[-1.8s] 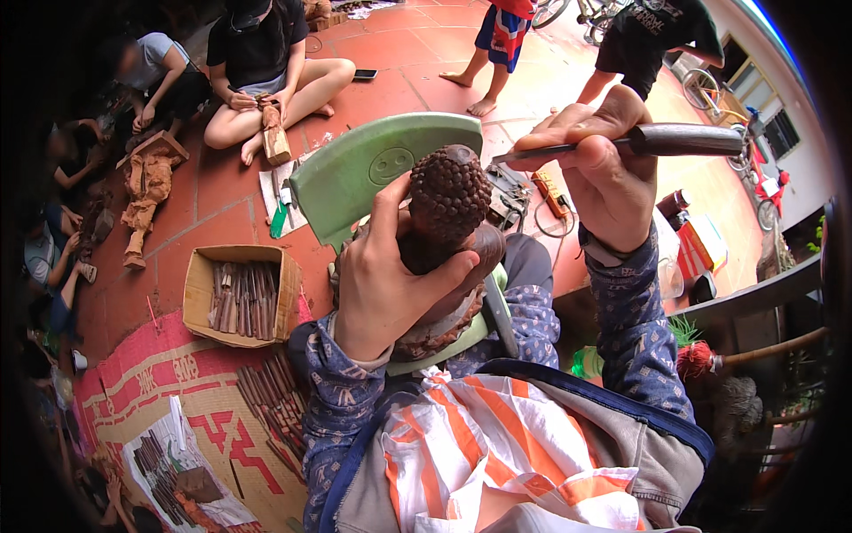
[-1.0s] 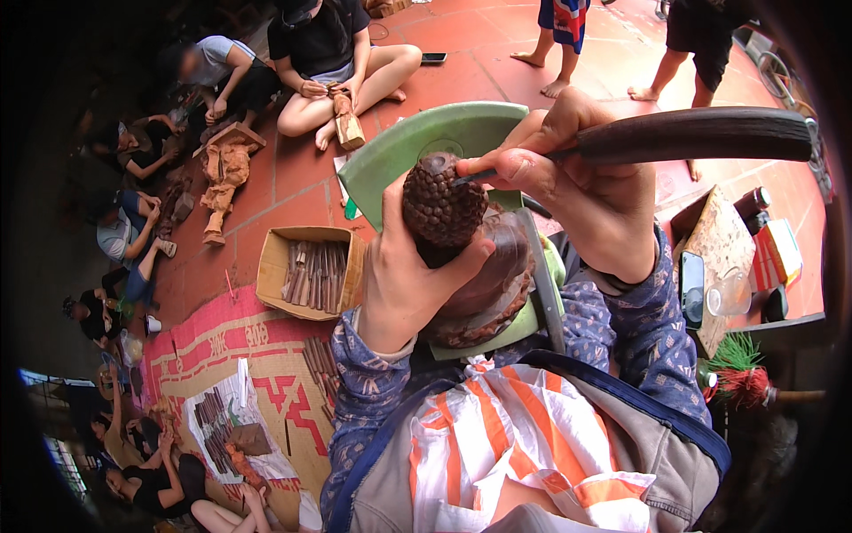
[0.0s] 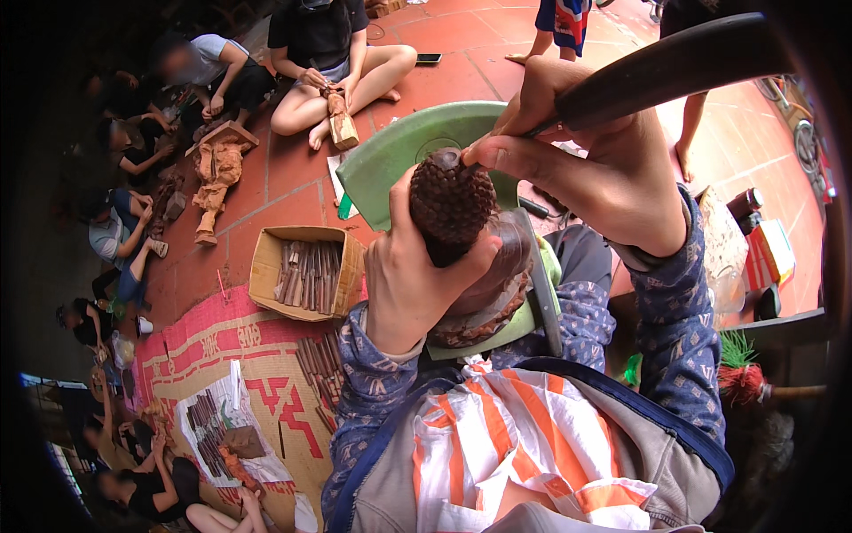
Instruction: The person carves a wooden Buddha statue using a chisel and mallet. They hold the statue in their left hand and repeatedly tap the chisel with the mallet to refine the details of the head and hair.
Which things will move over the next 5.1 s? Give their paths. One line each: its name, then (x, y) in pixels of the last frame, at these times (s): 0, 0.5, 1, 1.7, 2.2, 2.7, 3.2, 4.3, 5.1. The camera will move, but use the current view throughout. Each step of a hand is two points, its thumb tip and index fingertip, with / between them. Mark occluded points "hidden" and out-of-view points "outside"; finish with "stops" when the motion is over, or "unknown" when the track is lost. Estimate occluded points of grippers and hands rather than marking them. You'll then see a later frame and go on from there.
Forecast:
wooden-handled chisel: (612, 91) (649, 140) (606, 270) (628, 227) (624, 205) (594, 174) (543, 98) (572, 70) (591, 153)
left hand: (493, 237)/(425, 165) (489, 242)/(427, 170) (486, 240)/(425, 169) (490, 240)/(424, 169) (493, 215)/(412, 133) (484, 205)/(431, 151) (480, 210)/(425, 154) stops
right hand: (488, 158)/(520, 144) (575, 138)/(586, 139) (499, 228)/(524, 207) (507, 244)/(540, 222) (554, 209)/(573, 196) (537, 179)/(545, 171) (498, 140)/(506, 126) (504, 154)/(531, 121) (520, 162)/(537, 163)

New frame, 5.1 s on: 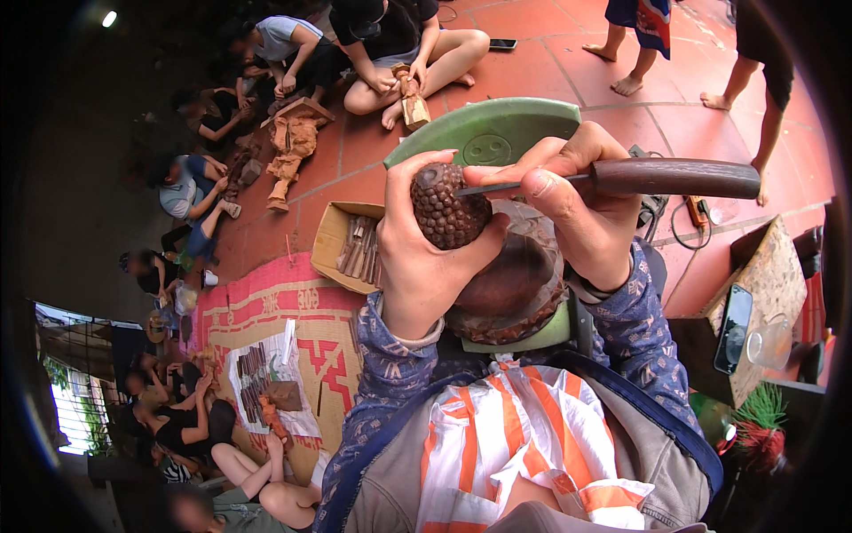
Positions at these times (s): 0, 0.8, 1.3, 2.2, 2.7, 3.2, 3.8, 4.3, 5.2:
wooden-handled chisel: (610, 176) (598, 235) (638, 237) (639, 223) (596, 236) (593, 247) (592, 224) (602, 243) (603, 274)
dark wooden Buddha statue: (482, 248) (476, 249) (488, 249) (471, 272) (482, 253) stops
left hand: (503, 218)/(445, 157) (507, 216)/(447, 152) (508, 218)/(449, 156) (482, 165)/(477, 145) (517, 231)/(461, 149) (513, 226)/(462, 156) (512, 221)/(462, 157) (509, 220)/(463, 157) (519, 220)/(461, 155)
right hand: (523, 183)/(549, 183) (512, 213)/(527, 205) (548, 193)/(579, 188) (599, 184)/(612, 178) (526, 223)/(553, 213) (513, 228)/(545, 227) (513, 219)/(547, 213) (518, 230)/(563, 224) (494, 230)/(546, 236)

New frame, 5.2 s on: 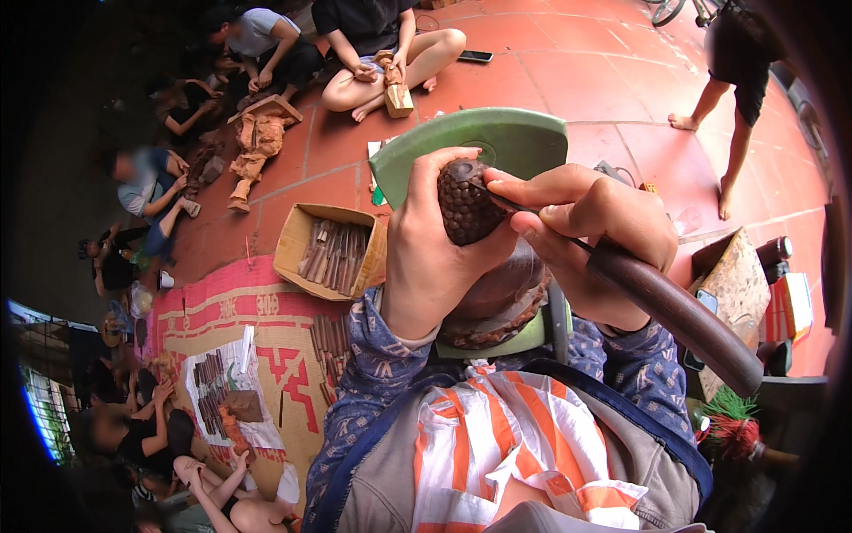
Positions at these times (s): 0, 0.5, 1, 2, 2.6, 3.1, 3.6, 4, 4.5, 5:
wooden-handled chisel: (616, 266) (626, 176) (623, 161) (631, 172) (635, 166) (645, 189) (669, 208) (635, 187) (653, 175) (698, 147)
right hand: (513, 224)/(565, 232) (536, 187)/(580, 176) (548, 160)/(577, 165) (543, 171)/(584, 172) (541, 165)/(594, 158) (522, 193)/(586, 195) (589, 177)/(626, 182) (546, 180)/(592, 183) (528, 186)/(585, 186) (600, 133)/(633, 134)

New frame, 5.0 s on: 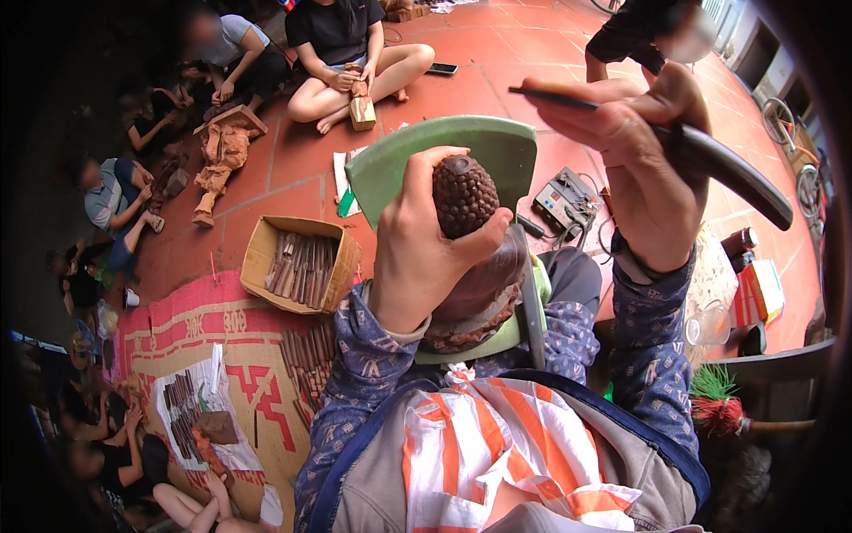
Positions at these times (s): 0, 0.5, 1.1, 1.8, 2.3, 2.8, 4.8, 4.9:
wooden-handled chisel: (670, 137) (597, 236) (592, 208) (595, 230) (595, 235) (597, 257) (624, 173) (626, 172)
right hand: (584, 128)/(612, 129) (518, 213)/(549, 212) (524, 204)/(553, 195) (519, 209)/(561, 216) (518, 215)/(548, 210) (503, 220)/(550, 222) (508, 179)/(552, 177) (512, 178)/(552, 174)

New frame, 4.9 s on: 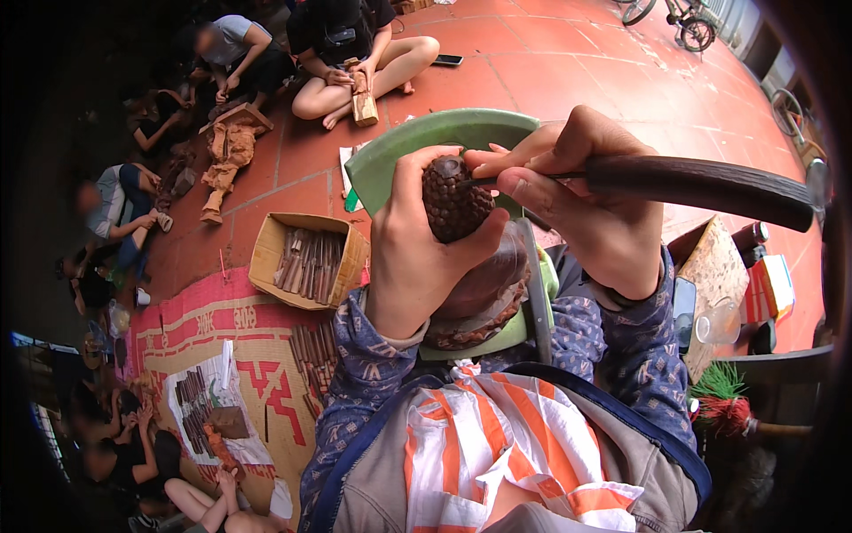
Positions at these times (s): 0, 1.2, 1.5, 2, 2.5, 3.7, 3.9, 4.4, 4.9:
wooden-handled chisel: (632, 176) (615, 218) (582, 249) (589, 239) (581, 286) (580, 278) (559, 289) (514, 312) (539, 318)
left hand: (500, 215)/(451, 152) (502, 213)/(449, 152) (496, 215)/(446, 151) (494, 220)/(444, 155) (470, 251)/(442, 234) (499, 223)/(462, 156) (500, 223)/(467, 155) (494, 232)/(462, 152) (502, 248)/(462, 150)
right hand: (510, 182)/(552, 178) (508, 200)/(551, 199) (502, 226)/(538, 212) (528, 203)/(555, 204) (544, 303)/(543, 266) (550, 315)/(549, 282) (529, 312)/(531, 282) (473, 322)/(500, 289) (502, 321)/(509, 288)

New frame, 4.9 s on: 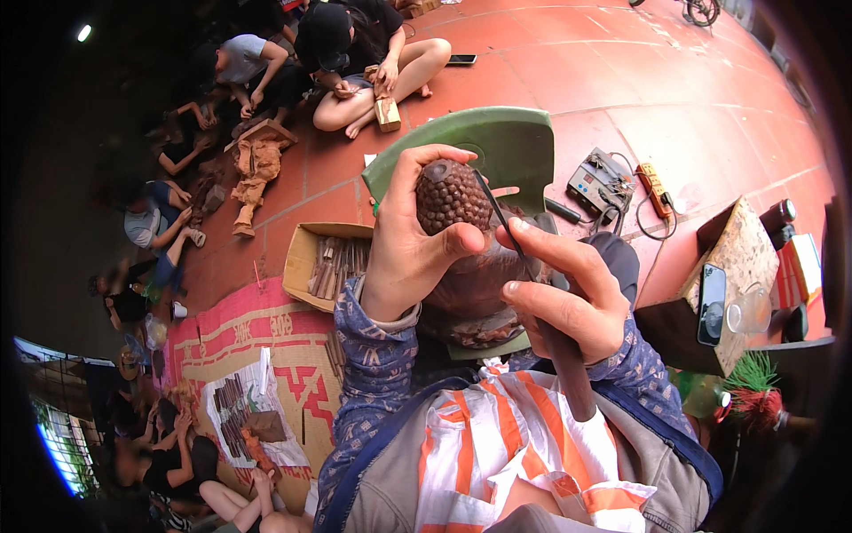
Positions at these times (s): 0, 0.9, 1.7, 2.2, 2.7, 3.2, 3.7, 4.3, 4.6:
wooden-handled chisel: (546, 313) (491, 325) (497, 325) (500, 329) (633, 262) (614, 368) (548, 314) (515, 309) (510, 312)
dark wooden mallet: hidden hidden hidden hidden (556, 303) (556, 303) (552, 254) (615, 237) (636, 372)
left hand: (494, 245)/(460, 151) (475, 235)/(468, 151) (478, 232)/(470, 153) (485, 229)/(472, 153) (496, 205)/(460, 148) (606, 382)/(631, 344) (577, 368)/(589, 336) (556, 400)/(547, 342) (545, 405)/(541, 344)
right hand: (509, 318)/(512, 284) (435, 333)/(475, 303) (439, 323)/(472, 300) (436, 314)/(473, 298) (670, 277)/(605, 249) (543, 349)/(543, 327) (556, 320)/(578, 279) (594, 295)/(606, 277) (601, 309)/(624, 316)

